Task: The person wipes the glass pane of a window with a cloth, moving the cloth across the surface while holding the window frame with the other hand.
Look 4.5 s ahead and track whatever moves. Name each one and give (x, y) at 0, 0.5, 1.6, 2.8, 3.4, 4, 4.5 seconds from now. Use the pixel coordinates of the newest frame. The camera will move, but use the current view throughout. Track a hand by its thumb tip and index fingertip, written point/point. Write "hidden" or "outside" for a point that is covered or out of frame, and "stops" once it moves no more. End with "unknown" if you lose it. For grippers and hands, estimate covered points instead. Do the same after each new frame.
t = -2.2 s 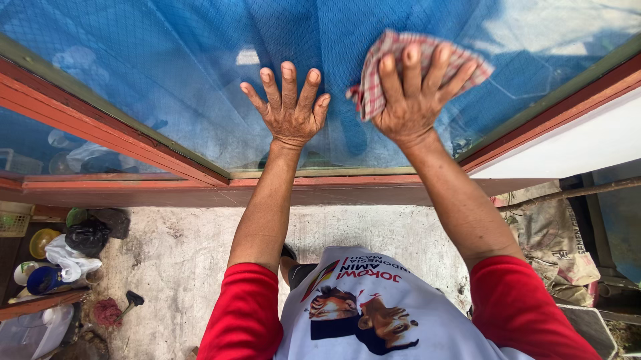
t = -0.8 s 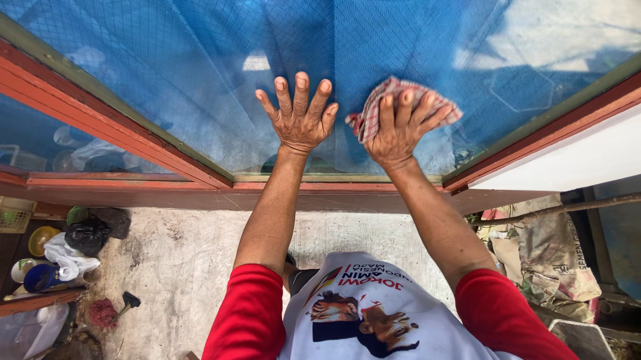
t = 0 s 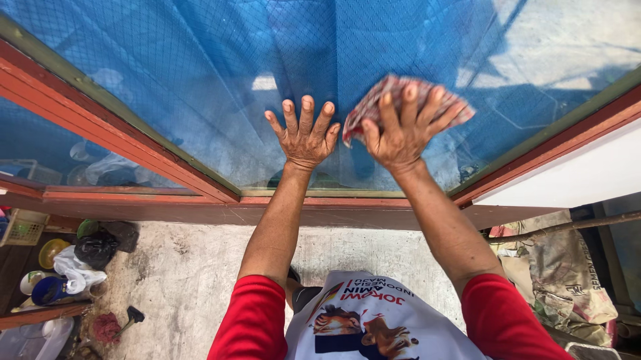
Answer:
red and white checkered cloth: (406, 108) (408, 83) (405, 38) (325, 50) (316, 124) (309, 90) (302, 149)
left hand: (337, 125)/(329, 105) (331, 126)/(325, 104) (281, 116)/(272, 96) (273, 124)/(259, 109) (269, 125)/(255, 110) (241, 120)/(222, 106) (238, 122)/(218, 106)
right hand: (365, 119)/(385, 90) (365, 100)/(387, 67) (380, 17)/outside (322, 38)/outside (302, 130)/(321, 110) (299, 100)/(319, 74) (291, 152)/(307, 138)

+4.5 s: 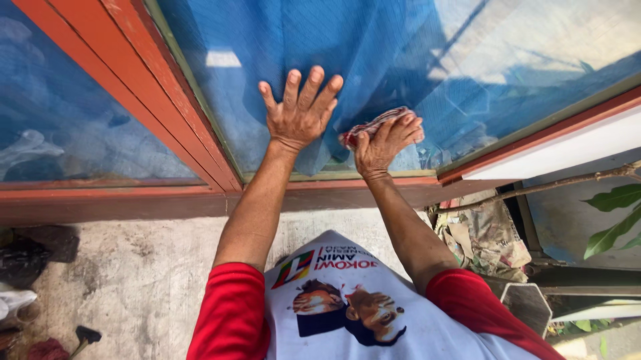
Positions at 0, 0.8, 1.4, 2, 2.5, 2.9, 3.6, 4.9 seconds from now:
red and white checkered cloth: (383, 128) (391, 100) (418, 52) (359, 115) (379, 42) (363, 77) (387, 38) (406, 37)
left hand: (333, 98)/(338, 79) (328, 98)/(333, 85) (313, 105)/(317, 84) (291, 87)/(285, 65) (291, 88)/(287, 66) (290, 91)/(287, 68) (289, 92)/(285, 71) (286, 95)/(285, 74)
right hand: (364, 131)/(395, 116) (371, 109)/(409, 88) (398, 60)/(452, 39) (340, 121)/(373, 104) (357, 54)/(401, 23) (338, 85)/(374, 57) (358, 50)/(404, 13) (426, 27)/(469, 2)

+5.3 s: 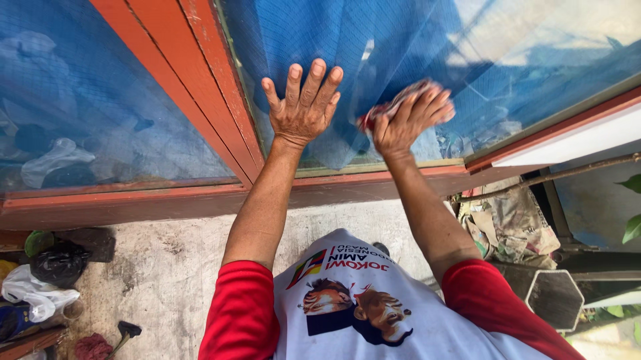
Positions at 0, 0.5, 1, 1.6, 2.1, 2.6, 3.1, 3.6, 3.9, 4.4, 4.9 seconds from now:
red and white checkered cloth: (404, 104) (410, 74) (401, 77) (388, 76) (372, 79) (363, 67) (342, 93) (337, 61) (328, 55) (306, 52) (283, 80)
left hand: (334, 93)/(339, 74) (333, 94)/(337, 75) (332, 95)/(336, 75) (331, 98)/(332, 77) (279, 108)/(280, 91) (279, 109)/(280, 91) (276, 108)/(276, 91) (269, 112)/(259, 97) (246, 109)/(225, 89) (246, 107)/(228, 87) (246, 127)/(230, 106)
right hand: (381, 118)/(413, 96) (382, 86)/(421, 52) (372, 91)/(404, 59) (358, 78)/(395, 35) (343, 99)/(370, 64) (333, 87)/(361, 41) (316, 109)/(337, 76) (310, 82)/(333, 35) (301, 83)/(320, 40) (273, 72)/(285, 19) (253, 100)/(244, 65)

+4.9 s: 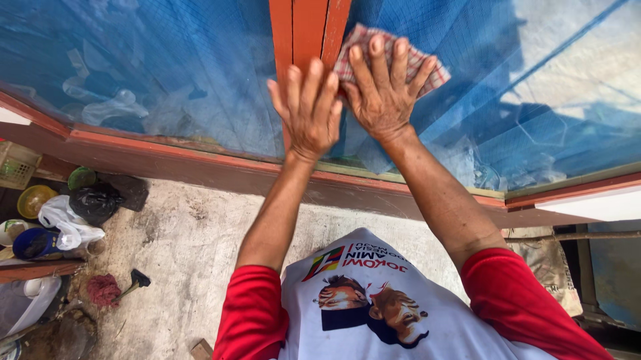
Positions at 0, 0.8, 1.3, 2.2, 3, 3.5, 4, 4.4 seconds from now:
red and white checkered cloth: (386, 64) (394, 46) (373, 78) (390, 50) (346, 136) (379, 66) (350, 127) (366, 100)
left hand: (336, 101)/(332, 77) (449, 56)/(445, 12) (415, 93)/(410, 57) (435, 52)/(433, 5) (370, 147)/(370, 131) (415, 88)/(420, 61) (375, 139)/(378, 122) (400, 116)/(403, 93)
right hand: (350, 77)/(357, 42) (476, 114)/(491, 88) (445, 119)/(491, 89) (439, 128)/(488, 90) (439, 130)/(487, 95) (440, 131)/(488, 93) (441, 131)/(489, 96) (440, 128)/(492, 90)

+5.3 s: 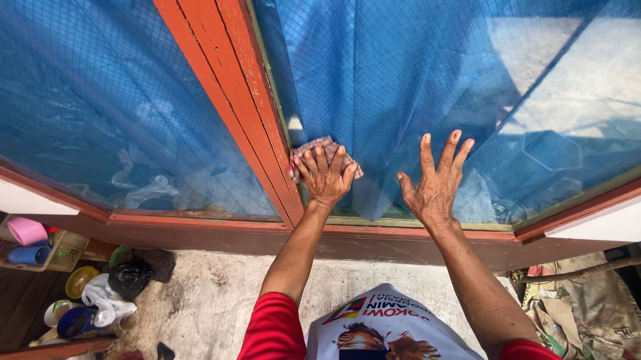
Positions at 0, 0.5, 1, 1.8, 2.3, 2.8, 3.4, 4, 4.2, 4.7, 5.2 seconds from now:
red and white checkered cloth: (324, 161) (329, 127) (332, 170) (332, 180) (353, 143) (351, 173) (367, 141) (363, 184) (368, 172) (375, 169) (382, 162)
left hand: (356, 164)/(342, 146) (371, 136)/(360, 110) (363, 172)/(352, 156) (361, 184)/(354, 169) (390, 152)/(380, 132) (382, 179)/(373, 164) (405, 154)/(393, 137) (390, 190)/(383, 176) (399, 179)/(391, 160) (408, 176)/(399, 159) (418, 171)/(412, 151)
right hand: (401, 174)/(426, 136) (418, 170)/(440, 138) (420, 173)/(440, 138) (418, 173)/(441, 142) (418, 175)/(441, 143) (422, 178)/(442, 145) (465, 159)/(506, 133) (463, 160)/(501, 134) (463, 160)/(500, 134) (465, 161)/(500, 135) (472, 166)/(502, 135)

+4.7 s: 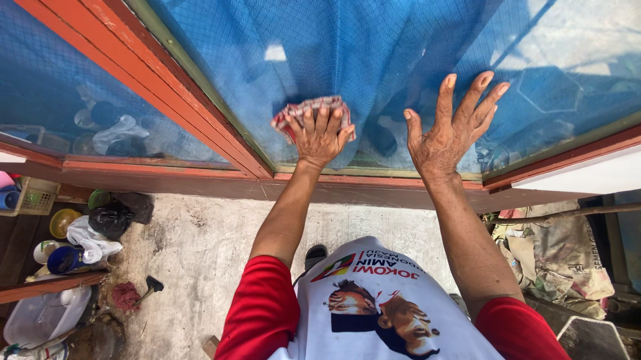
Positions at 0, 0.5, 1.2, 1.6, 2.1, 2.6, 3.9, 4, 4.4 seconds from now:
red and white checkered cloth: (314, 119) (321, 111) (332, 134) (346, 89) (341, 134) (363, 83) (390, 106) (377, 127) (374, 84)
left hand: (355, 126)/(338, 109) (366, 121)/(350, 99) (366, 143)/(360, 127) (391, 107)/(388, 83) (374, 143)/(373, 128) (405, 105)/(407, 78) (419, 124)/(432, 103) (403, 142)/(415, 123) (416, 88)/(398, 68)
right hand: (410, 112)/(448, 82) (418, 118)/(451, 82) (434, 122)/(478, 92) (433, 120)/(477, 90) (435, 121)/(476, 91) (435, 119)/(481, 92) (464, 134)/(509, 107) stops

